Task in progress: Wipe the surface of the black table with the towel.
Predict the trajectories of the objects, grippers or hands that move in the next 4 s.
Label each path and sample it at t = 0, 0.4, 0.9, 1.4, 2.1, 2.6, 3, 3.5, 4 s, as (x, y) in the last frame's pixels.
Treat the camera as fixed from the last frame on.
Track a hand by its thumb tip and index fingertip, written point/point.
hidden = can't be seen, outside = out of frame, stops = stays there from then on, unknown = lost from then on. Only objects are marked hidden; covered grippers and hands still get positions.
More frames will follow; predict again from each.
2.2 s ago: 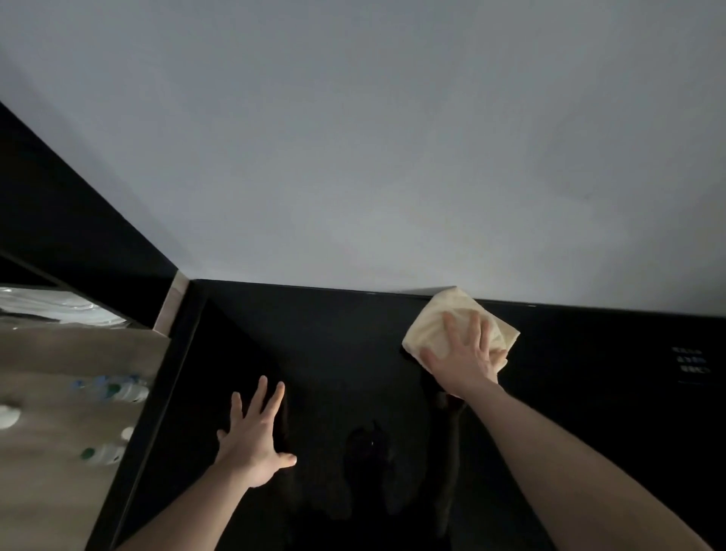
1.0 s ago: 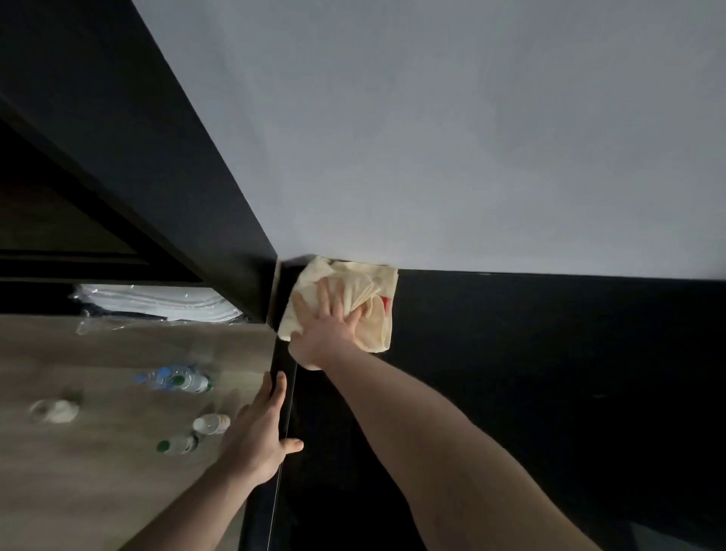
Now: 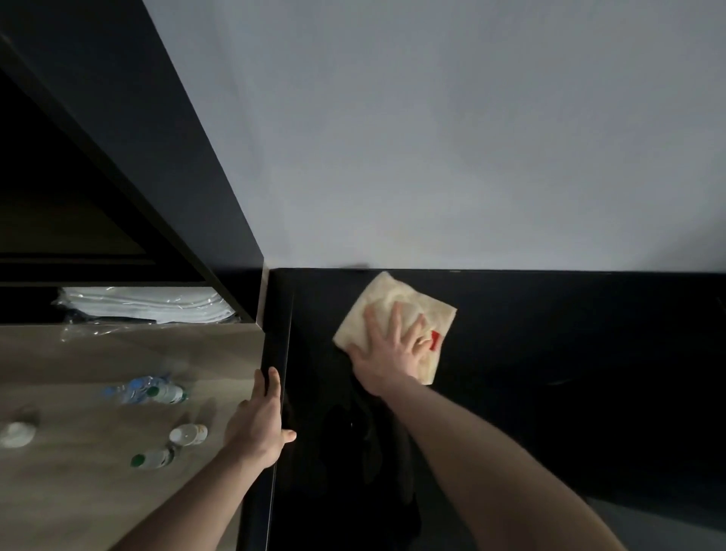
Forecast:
pale yellow towel: (396, 326) (392, 344) (579, 343) (704, 376) outside outside outside (538, 359) (542, 360)
left hand: (297, 425)/(271, 361) (302, 424)/(290, 362) (478, 447)/(466, 377) (545, 462)/(529, 385) (613, 421)/(590, 348) (632, 413)/(606, 344) (572, 420)/(552, 369) (442, 456)/(421, 403) (588, 392)/(556, 349)
right hand: (351, 342)/(372, 305) (369, 378)/(372, 337) (554, 370)/(559, 334) (655, 381)/(671, 357) outside outside (694, 365)/(711, 349) (499, 379)/(504, 346) (612, 439)/(622, 400)

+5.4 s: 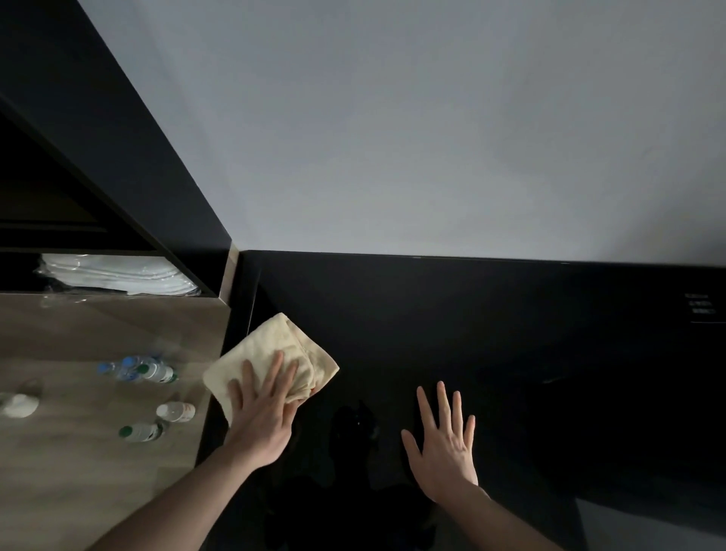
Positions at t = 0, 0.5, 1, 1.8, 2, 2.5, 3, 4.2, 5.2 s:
pale yellow towel: (271, 368) (406, 370) (499, 381) (568, 378) (640, 382) outside outside (605, 433) (254, 491)
left hand: (295, 397)/(292, 362) (440, 393)/(426, 359) (449, 402)/(448, 363) (468, 448)/(459, 385) (521, 447)/(510, 382) (629, 461)/(598, 384) (603, 472)/(584, 412) (331, 480)/(313, 413) (188, 513)/(216, 448)
right hand: (406, 428)/(425, 388) (530, 450)/(549, 409) (542, 432)/(559, 387) (526, 399)/(541, 356) (598, 398)/(612, 360) outside outside (543, 420)/(584, 399) (236, 539)/(266, 470)

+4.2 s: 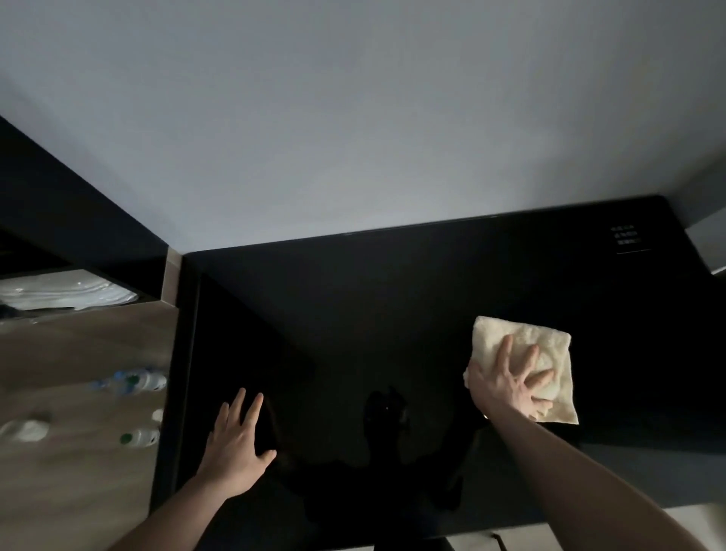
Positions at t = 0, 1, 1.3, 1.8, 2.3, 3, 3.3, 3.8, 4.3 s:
pale yellow towel: (523, 368) (198, 463) (206, 460) (263, 489) (285, 484) (557, 469) (693, 455) outside (598, 461)
left hand: (277, 447)/(256, 391) (145, 490)/(164, 432) (219, 500)/(216, 446) (209, 509)/(240, 470) (158, 499)/(192, 460) (346, 442)/(370, 405) (434, 417)/(454, 374) (449, 410)/(462, 370) (360, 457)/(371, 411)
right hand: (467, 365)/(506, 340) (182, 505)/(206, 443) outside/(325, 495) (271, 548)/(297, 477) (225, 513)/(258, 460) (500, 465)/(534, 443) (625, 433)/(664, 424) (693, 409)/outside (536, 462)/(558, 431)

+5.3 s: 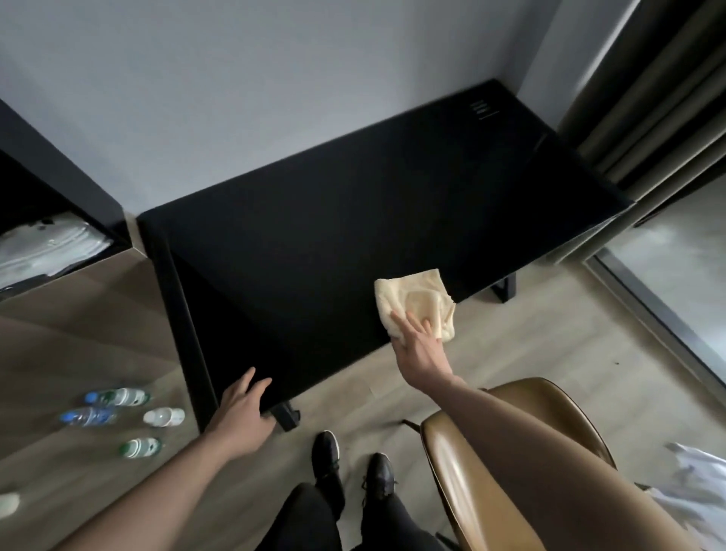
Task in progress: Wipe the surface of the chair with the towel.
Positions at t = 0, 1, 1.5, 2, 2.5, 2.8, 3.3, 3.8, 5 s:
pale yellow towel: (416, 306) outside (546, 481) (504, 472) (498, 480) (455, 465) (448, 455) (448, 420) (463, 405)
brown leather chair: (522, 489) (522, 489) (522, 489) (522, 489) outside (533, 507) (513, 446) (514, 410) (514, 410)
left hand: (270, 412)/(266, 376) outside/(355, 503) (437, 524)/(432, 477) (460, 482)/(423, 454) (449, 504)/(441, 497) (426, 515)/(418, 512) (434, 519)/(377, 494) (438, 501)/(379, 454) (433, 505)/(383, 448)
right hand: (396, 335)/(393, 312) outside/(497, 524) (535, 510)/(525, 482) (480, 488)/(507, 462) (473, 501)/(494, 466) (446, 497)/(452, 451) (440, 485)/(441, 446) (433, 438)/(438, 405) (434, 422)/(446, 391)

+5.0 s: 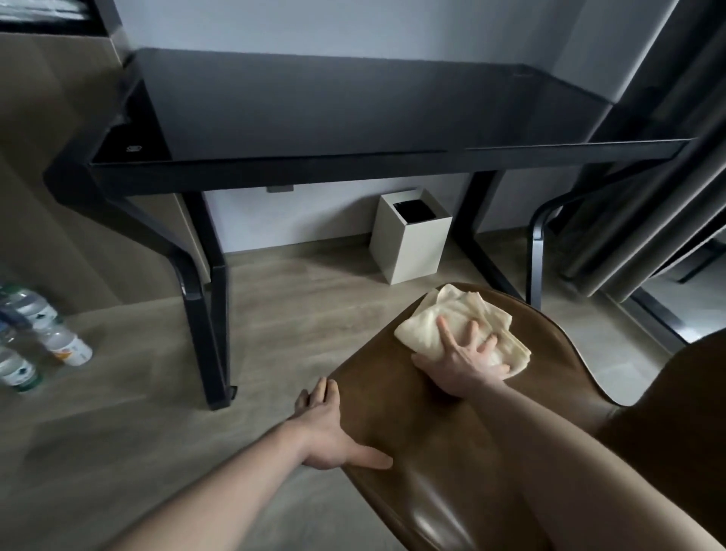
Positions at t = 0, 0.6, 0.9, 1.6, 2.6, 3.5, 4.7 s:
pale yellow towel: (463, 332) (480, 440) (494, 428) (522, 416) (431, 345) (471, 434) (493, 431)
left hand: (390, 460)/(328, 376) (400, 469)/(348, 387) (399, 503)/(347, 398) (398, 500)/(347, 396) (392, 493)/(320, 395) (420, 536)/(334, 407) (419, 535)/(338, 404)
right hand: (414, 351)/(440, 316) (444, 471)/(462, 421) (446, 439)/(483, 402) (489, 440)/(505, 399) (397, 360)/(401, 332) (447, 460)/(465, 412) (459, 463)/(482, 408)

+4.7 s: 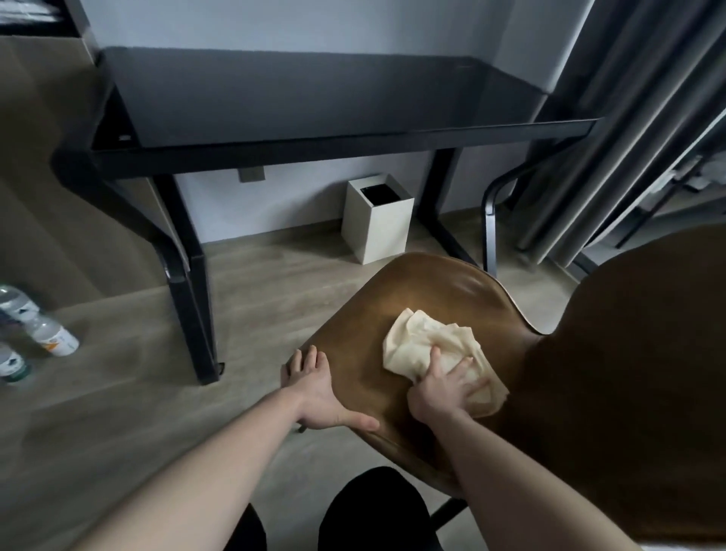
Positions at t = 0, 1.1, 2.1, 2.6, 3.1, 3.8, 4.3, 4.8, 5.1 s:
pale yellow towel: (442, 359) (426, 373) (391, 314) (389, 377) (399, 309) (485, 314) (437, 300) (424, 373) (423, 356)
left hand: (381, 423)/(315, 347) (376, 420)/(320, 343) (369, 415)/(320, 341) (367, 413)/(311, 344) (362, 406)/(312, 342) (365, 408)/(311, 342) (364, 406)/(313, 340) (375, 410)/(311, 345) (378, 413)/(310, 344)
right hand: (417, 386)/(434, 344) (410, 411)/(405, 370) (369, 334)/(368, 315) (366, 396)/(366, 400) (358, 325)/(383, 297) (470, 335)/(487, 310) (403, 316)/(417, 293) (395, 399)/(399, 364) (379, 370)/(399, 337)

